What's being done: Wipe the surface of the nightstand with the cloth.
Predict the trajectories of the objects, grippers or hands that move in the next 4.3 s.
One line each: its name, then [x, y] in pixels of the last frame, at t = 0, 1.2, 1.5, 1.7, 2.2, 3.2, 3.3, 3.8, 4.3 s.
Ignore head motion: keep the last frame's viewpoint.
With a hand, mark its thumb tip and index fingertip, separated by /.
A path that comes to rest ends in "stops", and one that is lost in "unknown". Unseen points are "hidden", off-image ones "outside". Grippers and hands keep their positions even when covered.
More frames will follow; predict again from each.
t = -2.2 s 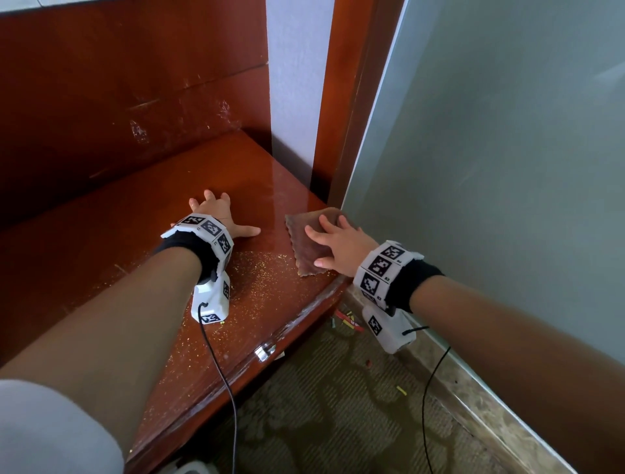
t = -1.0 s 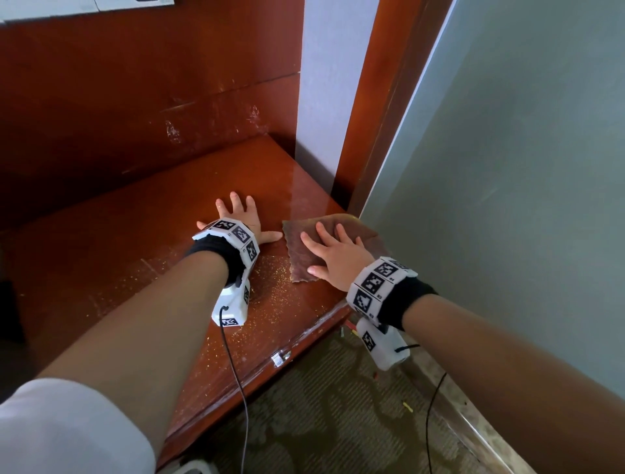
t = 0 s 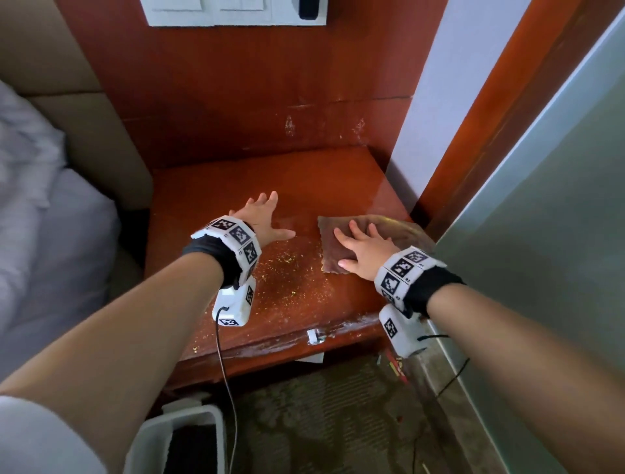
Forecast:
brown cleaning cloth: [369, 240] [240, 212] [226, 212] [217, 216] [221, 204] [196, 210] [196, 216] [197, 238] [197, 223]
left hand: [293, 233]/[273, 190] [147, 247]/[114, 220] [155, 241]/[131, 212] [201, 228]/[193, 200] [238, 224]/[234, 206] [223, 241]/[209, 213] [223, 247]/[208, 219] [227, 269]/[205, 239] [227, 248]/[203, 219]
right hand: [338, 259]/[333, 229] [201, 244]/[191, 217] [192, 241]/[181, 215] [228, 223]/[224, 192] [276, 237]/[303, 191] [276, 236]/[301, 189] [276, 236]/[301, 190] [275, 234]/[300, 189] [275, 235]/[290, 194]

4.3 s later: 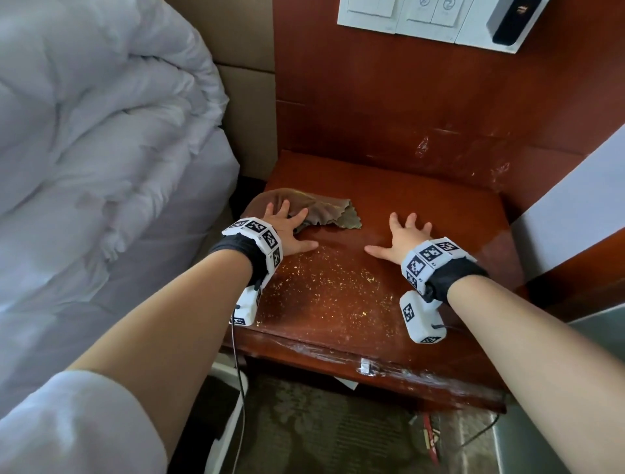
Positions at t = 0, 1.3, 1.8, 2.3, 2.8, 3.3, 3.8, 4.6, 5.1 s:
brown cleaning cloth: [301, 210] [274, 286] [330, 302] [322, 306] [354, 292] [392, 269] [392, 236] [382, 258] [378, 236]
left hand: [317, 243]/[306, 208] [304, 350]/[298, 288] [389, 376]/[373, 307] [286, 328]/[265, 260] [296, 300]/[288, 251] [324, 289]/[319, 238] [330, 278]/[325, 224] stops
right hand: [364, 248]/[394, 214] [372, 265]/[383, 242] [418, 293]/[425, 267] [317, 307]/[337, 262] [346, 314]/[363, 261] [378, 285]/[400, 242] [377, 250]/[402, 213] [370, 276]/[389, 228] [361, 253]/[386, 211]

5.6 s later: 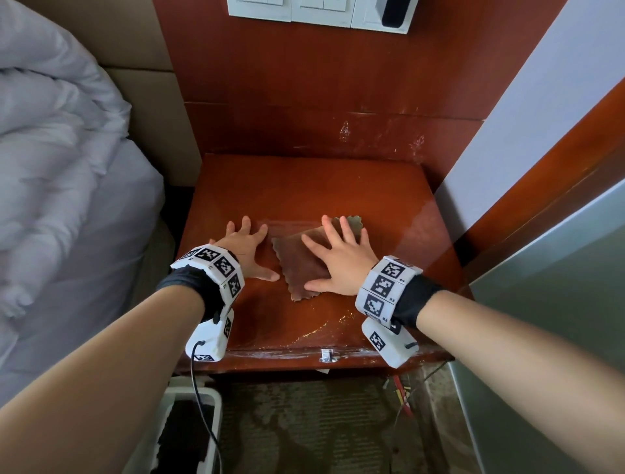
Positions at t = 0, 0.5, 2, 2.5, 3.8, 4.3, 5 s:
brown cleaning cloth: [314, 256] [345, 253] [175, 337] [179, 320] [343, 343] [343, 305] [242, 295]
left hand: [278, 278]/[265, 223] [277, 278]/[262, 222] [102, 377]/[82, 338] [103, 376]/[82, 337] [337, 337]/[338, 302] [366, 325]/[370, 289] [242, 320]/[247, 284]
right hand: [305, 283]/[304, 234] [333, 274]/[336, 232] [167, 362]/[141, 329] [152, 344]/[156, 295] [398, 306]/[400, 274] [409, 320]/[411, 291] [325, 315]/[326, 283]

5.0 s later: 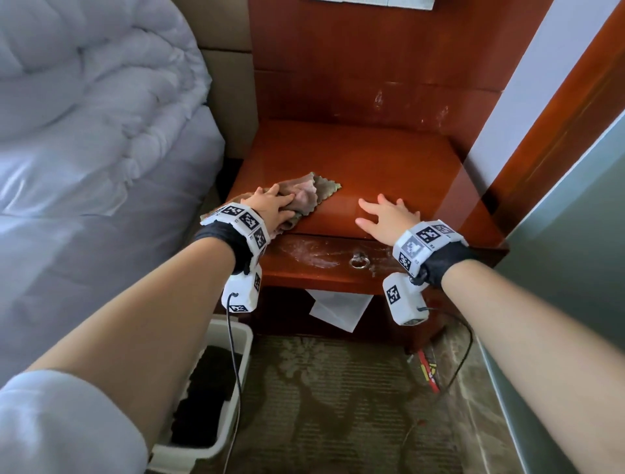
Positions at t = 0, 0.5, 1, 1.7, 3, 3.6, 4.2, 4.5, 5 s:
brown cleaning cloth: [289, 200] [265, 210] [268, 204] [281, 162] [290, 126] [300, 154] [287, 158] [333, 156] [401, 159]
left hand: [287, 218]/[293, 196] [267, 224]/[265, 202] [270, 217]/[268, 197] [278, 171]/[272, 156] [291, 139]/[286, 126] [314, 171]/[313, 150] [259, 188]/[237, 156] [285, 185]/[277, 148] [344, 174]/[338, 149]
right hand: [358, 218]/[359, 201] [357, 218]/[358, 202] [353, 214]/[356, 194] [336, 187]/[342, 158] [331, 179]/[336, 147] [331, 177]/[341, 143] [278, 173]/[269, 157] [324, 168]/[319, 152] [384, 171]/[384, 154]

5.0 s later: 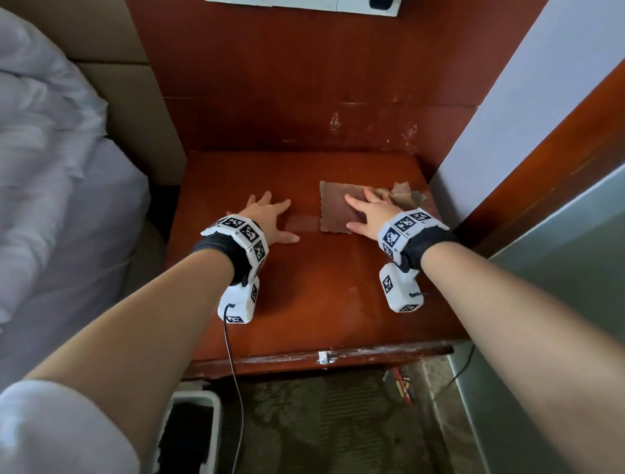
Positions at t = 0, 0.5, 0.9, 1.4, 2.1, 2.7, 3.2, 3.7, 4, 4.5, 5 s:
brown cleaning cloth: [366, 205] [361, 169] [365, 166] [371, 209] [371, 372] [414, 392] [448, 375] [361, 429] outside [345, 416] [234, 441]
left hand: [300, 240]/[290, 198] [303, 235]/[293, 189] [304, 232]/[293, 187] [301, 232]/[291, 189] [287, 347]/[276, 288] [284, 365]/[275, 308] [283, 366]/[274, 306] [267, 387]/[248, 310] [268, 380]/[255, 310] [339, 350]/[350, 314] [239, 346]/[259, 314]
right hand: [347, 224]/[346, 195] [345, 186]/[347, 161] [344, 182]/[347, 159] [342, 221]/[344, 192] [333, 327]/[328, 287] [391, 337]/[379, 302] [433, 335]/[422, 302] [318, 344]/[304, 312] [297, 356]/[292, 313] [430, 332]/[429, 305] [365, 323]/[366, 296]

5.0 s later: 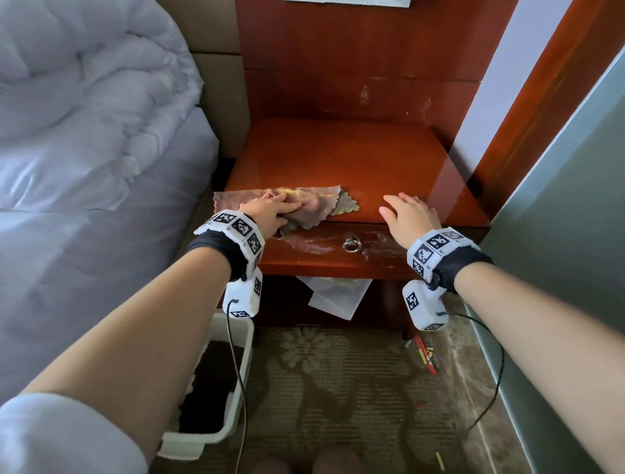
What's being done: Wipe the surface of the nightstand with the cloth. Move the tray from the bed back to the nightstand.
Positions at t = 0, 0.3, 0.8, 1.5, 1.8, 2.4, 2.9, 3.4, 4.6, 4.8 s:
brown cleaning cloth: [288, 206] [270, 204] [351, 197] [409, 200] [418, 200] [456, 223] stops
left hand: [285, 217]/[301, 200] [258, 215]/[270, 197] [355, 203]/[361, 192] [351, 196]/[337, 170] [305, 205]/[290, 184] [248, 192]/[230, 173] [55, 179]/[33, 156] outside outside outside
right hand: [384, 206]/[386, 197] [378, 207]/[381, 199] [431, 214]/[435, 201] [388, 203]/[391, 183] [396, 201]/[389, 195] [366, 186]/[366, 170] [206, 177]/[211, 161] outside outside outside

